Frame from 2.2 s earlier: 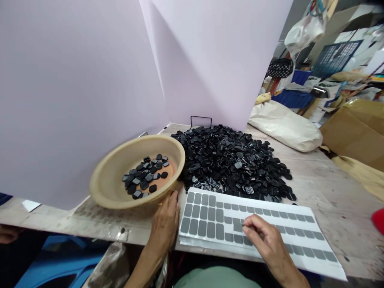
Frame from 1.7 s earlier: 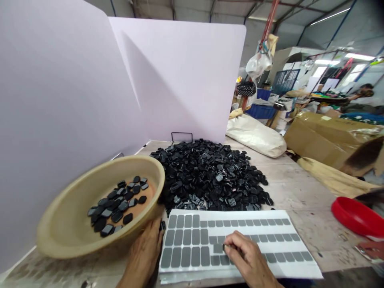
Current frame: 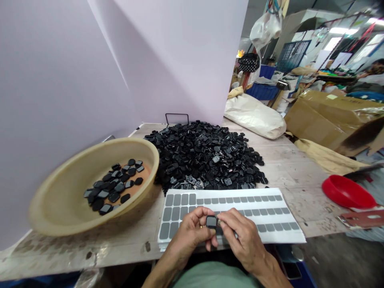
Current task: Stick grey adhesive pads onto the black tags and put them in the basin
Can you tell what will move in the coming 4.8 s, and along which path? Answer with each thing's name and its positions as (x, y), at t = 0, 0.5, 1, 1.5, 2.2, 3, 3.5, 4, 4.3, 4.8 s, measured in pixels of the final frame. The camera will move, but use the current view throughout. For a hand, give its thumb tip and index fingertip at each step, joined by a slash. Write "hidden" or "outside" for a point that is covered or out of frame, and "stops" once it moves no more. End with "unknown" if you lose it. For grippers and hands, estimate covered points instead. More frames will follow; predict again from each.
small metal blade tool: (218, 220) (216, 220) (222, 206) (207, 209) (209, 204) (224, 214) (220, 239) (222, 216) stops
black tag: hidden hidden hidden hidden hidden (194, 185) (212, 217) (214, 217) stops
grey adhesive pad: hidden hidden hidden hidden (204, 207) (218, 214) (215, 247) (214, 214) stops
left hand: (218, 231)/(215, 216) (214, 218)/(214, 219) (116, 188)/(98, 172) (199, 231)/(203, 222) (200, 229)/(203, 222) (197, 187)/(195, 188) (218, 228)/(218, 212) (219, 223)/(217, 210) (219, 224)/(218, 210) (216, 214)/(217, 211)
right hand: (225, 224)/(214, 219) (222, 225)/(212, 223) (227, 205)/(222, 207) (213, 209)/(210, 213) (210, 205)/(213, 211) (227, 217)/(222, 214) (226, 241)/(211, 222) (228, 217)/(220, 213) (228, 219)/(219, 217) (226, 218)/(216, 217)

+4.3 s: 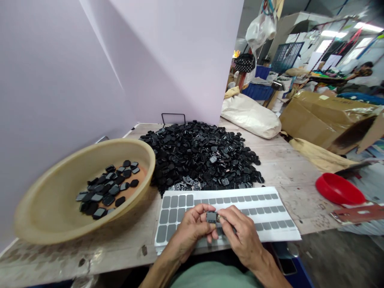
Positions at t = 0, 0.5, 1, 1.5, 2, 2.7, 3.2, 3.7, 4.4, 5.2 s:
small metal blade tool: (219, 217) (218, 218) (227, 210) (206, 223) (203, 226) (220, 217) hidden hidden (226, 208) (221, 210)
black tag: hidden hidden hidden hidden hidden hidden (207, 204) (215, 217) (215, 210) (217, 210)
grey adhesive pad: hidden hidden hidden hidden (197, 226) (214, 216) (209, 229) (217, 242) (217, 208) (217, 210)
left hand: (217, 225)/(216, 211) (213, 215)/(215, 211) (187, 202)/(187, 201) (195, 248)/(197, 259) (194, 251)/(198, 258) (181, 185)/(177, 187) (214, 206)/(209, 201) (222, 223)/(216, 210) (223, 220)/(221, 205) (219, 206)/(221, 207)
right hand: (225, 220)/(216, 218) (224, 219)/(214, 218) (231, 211)/(224, 210) (214, 224)/(210, 229) (207, 225)/(206, 227) (222, 219)/(222, 224) (216, 229)/(207, 206) (227, 242)/(212, 213) (231, 211)/(222, 205) (228, 212)/(217, 210)

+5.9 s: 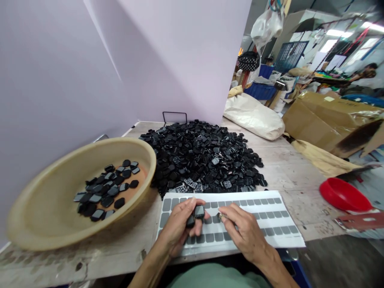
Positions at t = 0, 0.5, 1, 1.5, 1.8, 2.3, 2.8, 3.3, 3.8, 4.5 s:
small metal blade tool: (220, 215) (216, 211) (204, 200) (201, 198) (199, 197) (223, 207) (227, 208) (223, 217) (219, 227) (222, 212)
black tag: hidden hidden hidden hidden hidden hidden hidden (214, 203) (211, 214) (215, 213)
grey adhesive pad: hidden hidden (198, 206) (195, 201) (193, 198) (218, 206) (221, 210) (217, 222) (214, 233) (214, 211)
left hand: (198, 198)/(204, 203) (201, 209)/(201, 210) (182, 212)/(187, 211) (185, 217)/(193, 215) (177, 214)/(187, 211) (179, 171)/(183, 165) (194, 178)/(192, 184) (214, 206)/(214, 208) (217, 225)/(218, 206) (218, 221)/(218, 205)
right hand: (226, 217)/(217, 213) (221, 213)/(214, 209) (210, 199)/(206, 203) (199, 200)/(196, 202) (200, 195)/(202, 201) (224, 207)/(221, 210) (229, 210)/(223, 207) (223, 221)/(214, 199) (224, 231)/(211, 212) (229, 216)/(219, 209)

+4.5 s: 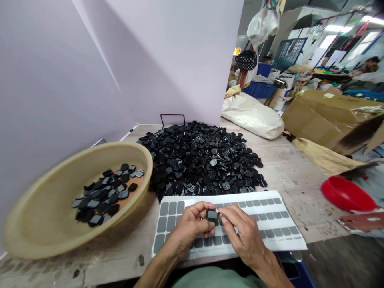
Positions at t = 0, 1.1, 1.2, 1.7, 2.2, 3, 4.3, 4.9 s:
small metal blade tool: (220, 215) (218, 215) (218, 215) (215, 217) (210, 216) (193, 215) hidden hidden
black tag: hidden hidden hidden hidden hidden hidden (197, 198) (210, 207)
grey adhesive pad: hidden hidden hidden hidden (197, 224) (187, 219) (216, 220) (208, 232)
left hand: (216, 225)/(216, 208) (215, 224)/(215, 208) (215, 224)/(214, 208) (213, 216)/(214, 214) (178, 223)/(183, 222) (178, 240)/(189, 241) (198, 201)/(204, 190) (212, 205)/(213, 200)
right hand: (226, 220)/(217, 213) (225, 218)/(216, 213) (223, 218)/(214, 213) (221, 222)/(210, 218) (216, 216)/(211, 218) (195, 215)/(196, 220) (221, 218)/(213, 204) (216, 231)/(208, 203)

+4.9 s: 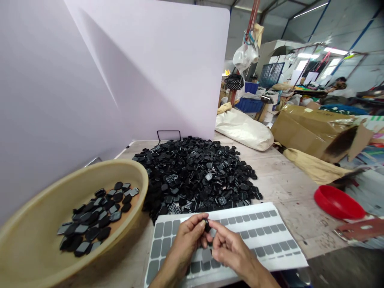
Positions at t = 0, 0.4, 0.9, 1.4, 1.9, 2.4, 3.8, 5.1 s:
small metal blade tool: hidden (215, 260) (218, 246) (221, 234) (218, 235) (216, 235) hidden (202, 241)
black tag: (207, 226) (207, 231) (210, 233) (211, 235) (211, 236) (211, 236) hidden hidden
grey adhesive pad: (206, 254) (210, 267) (215, 263) (213, 233) (211, 235) (211, 235) hidden hidden
left hand: (209, 222)/(210, 217) (214, 242)/(212, 221) (215, 242)/(213, 224) (217, 245)/(214, 228) (216, 244)/(214, 228) (213, 232)/(213, 232) (173, 251)/(180, 253) (193, 211)/(195, 204)
right hand: (214, 252)/(206, 221) (218, 261)/(206, 231) (225, 256)/(211, 235) (224, 236)/(217, 231) (223, 237)/(216, 237) (221, 239)/(212, 237) (188, 223)/(185, 225) (206, 243)/(202, 245)

